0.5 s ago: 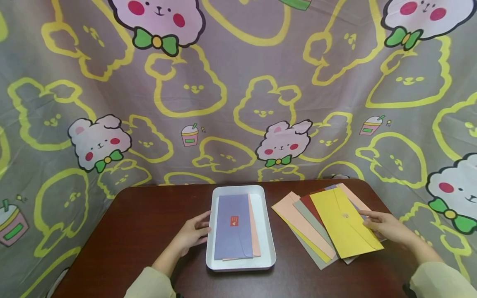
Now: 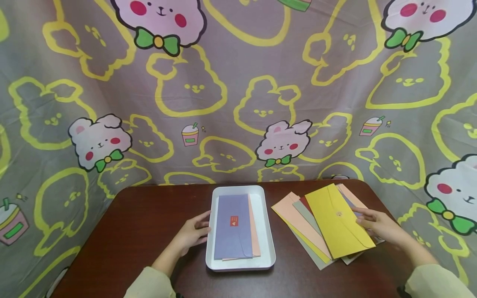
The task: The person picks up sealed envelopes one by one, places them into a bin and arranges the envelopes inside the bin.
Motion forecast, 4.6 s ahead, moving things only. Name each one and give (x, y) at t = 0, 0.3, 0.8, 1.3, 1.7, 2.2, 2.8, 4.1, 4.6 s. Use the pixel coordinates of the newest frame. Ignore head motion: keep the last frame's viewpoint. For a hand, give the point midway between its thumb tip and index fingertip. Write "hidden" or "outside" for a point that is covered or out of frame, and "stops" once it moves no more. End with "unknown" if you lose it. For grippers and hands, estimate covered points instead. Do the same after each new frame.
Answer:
yellow envelope: (338, 220) (334, 219) (323, 212) (309, 209) (294, 209) (278, 210) (263, 214) (240, 221) (236, 224)
right hand: (354, 215) (351, 214) (340, 210) (326, 207) (311, 206) (294, 207) (278, 209) (253, 216) (249, 219)

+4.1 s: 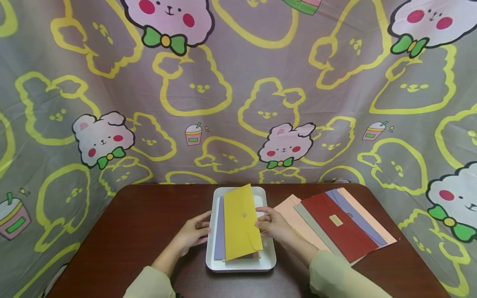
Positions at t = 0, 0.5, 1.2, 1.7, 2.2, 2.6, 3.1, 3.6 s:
right hand: (255, 217) (251, 220) (251, 226) (255, 224) (259, 214) (270, 205) (293, 195) (313, 198)

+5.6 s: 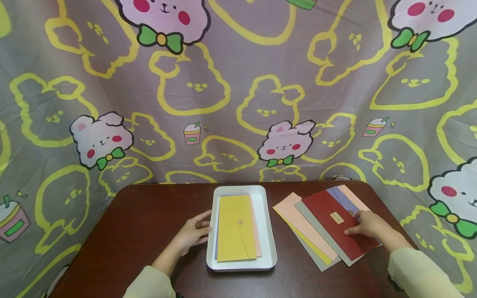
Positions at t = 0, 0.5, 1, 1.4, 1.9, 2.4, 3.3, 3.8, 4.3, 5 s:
red envelope with gold label: hidden hidden (339, 221) (337, 222) (336, 225) (334, 227) (329, 218) (323, 213) (314, 207) (284, 209)

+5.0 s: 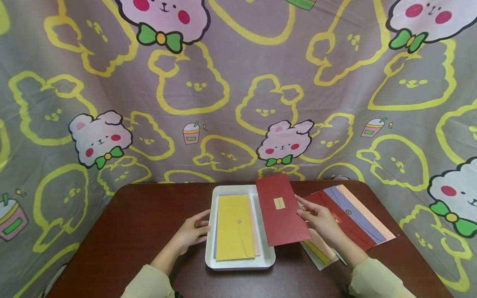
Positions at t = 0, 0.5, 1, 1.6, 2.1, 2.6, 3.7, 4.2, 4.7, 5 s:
red envelope with gold label: (282, 209) (263, 218) (252, 220) (245, 222) (240, 223) (238, 223) stops
right hand: (297, 205) (278, 211) (266, 213) (256, 217) (250, 220) (250, 227) (256, 224) (268, 215) (288, 206) (306, 203)

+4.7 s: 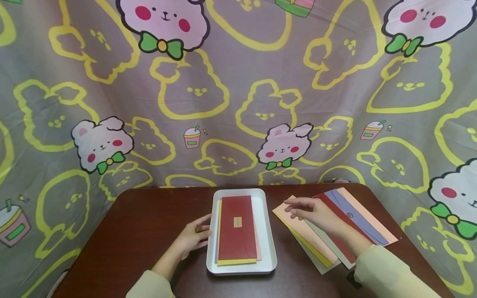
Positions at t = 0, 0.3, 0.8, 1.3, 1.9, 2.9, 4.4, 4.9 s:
right hand: (289, 208) (306, 205) (327, 207) (340, 216) (350, 222) (350, 229) (354, 225) (350, 222)

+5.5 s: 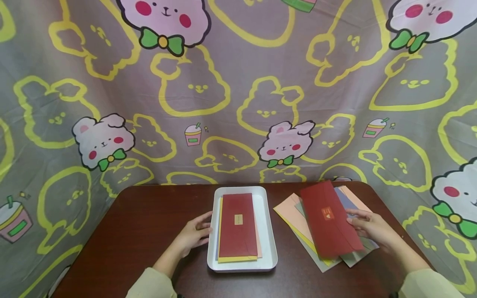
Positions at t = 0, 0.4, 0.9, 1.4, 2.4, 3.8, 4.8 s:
red envelope with orange heart sticker: (330, 219) (326, 215) (318, 212) (305, 211) (278, 212) (250, 217) (240, 220)
right hand: (347, 217) (342, 213) (335, 210) (322, 208) (294, 209) (263, 211) (252, 219)

